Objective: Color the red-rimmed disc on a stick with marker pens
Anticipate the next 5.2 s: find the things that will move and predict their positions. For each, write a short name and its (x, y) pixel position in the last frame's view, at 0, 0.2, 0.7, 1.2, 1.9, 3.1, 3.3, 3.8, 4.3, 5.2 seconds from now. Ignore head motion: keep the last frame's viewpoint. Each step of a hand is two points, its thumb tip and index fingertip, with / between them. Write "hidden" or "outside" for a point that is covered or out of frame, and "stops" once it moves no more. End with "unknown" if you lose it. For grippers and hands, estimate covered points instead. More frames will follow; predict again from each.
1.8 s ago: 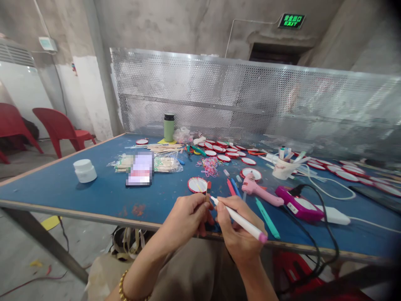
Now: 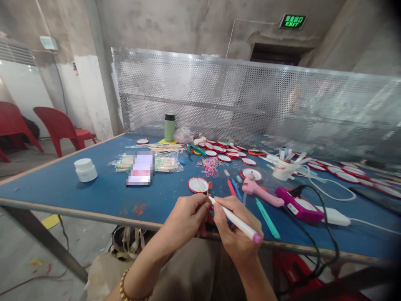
white marker pen with pink end: (234, 219) (237, 220) (238, 220) (240, 220) (242, 221) (226, 186) (228, 190) (223, 201) (221, 202) (225, 201)
thin wooden stick with colored stripes: (207, 199) (207, 199) (207, 198) (207, 198) (207, 199) (191, 197) (194, 196) (195, 197) stops
left hand: (214, 202)/(210, 218) (214, 203)/(211, 217) (213, 203)/(211, 217) (214, 203)/(210, 217) (216, 203)/(216, 214) (200, 193)/(201, 201) (202, 194)/(202, 201) (205, 194)/(202, 203) stops
right hand: (218, 206)/(214, 203) (220, 206)/(216, 203) (221, 206)/(218, 203) (222, 206)/(218, 203) (224, 207)/(221, 203) (213, 179)/(209, 183) (211, 182)/(207, 186) (209, 192)/(204, 197) (207, 192)/(201, 196) (211, 190)/(206, 198)

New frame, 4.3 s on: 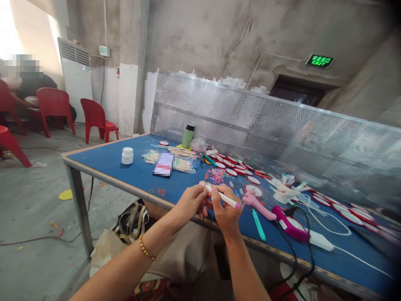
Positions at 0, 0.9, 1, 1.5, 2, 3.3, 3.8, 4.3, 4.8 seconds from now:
right hand: (215, 189)/(210, 191) (218, 188)/(213, 193) (217, 189)/(213, 193) (218, 189)/(213, 193) (216, 190)/(212, 193) (216, 191)/(212, 192) (214, 191)/(210, 191) (216, 193)/(212, 193) (223, 190)/(217, 187)

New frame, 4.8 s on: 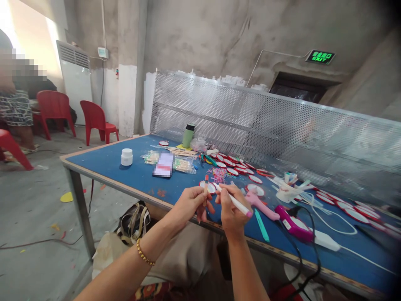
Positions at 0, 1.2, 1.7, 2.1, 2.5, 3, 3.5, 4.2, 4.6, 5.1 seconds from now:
white marker pen with pink end: (233, 200) (241, 205) stops
thin wooden stick with colored stripes: (206, 194) (220, 198) stops
left hand: (214, 193)/(211, 200) (231, 199)/(224, 204) stops
right hand: (224, 190)/(219, 188) (231, 195)/(227, 200) stops

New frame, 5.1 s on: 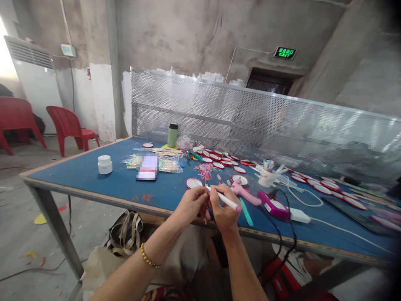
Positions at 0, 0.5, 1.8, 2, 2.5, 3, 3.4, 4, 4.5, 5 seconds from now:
white marker pen with pink end: (224, 198) (226, 199) (225, 199) (225, 200) (225, 199) (226, 199) (226, 199) (233, 200) (231, 202) (225, 202)
right hand: (214, 189)/(211, 193) (216, 189)/(213, 194) (216, 189)/(212, 192) (215, 190)/(211, 193) (214, 189)/(211, 192) (215, 189)/(212, 192) (215, 189)/(212, 193) (223, 188)/(220, 193) (220, 191)/(216, 193) (214, 191)/(210, 194)

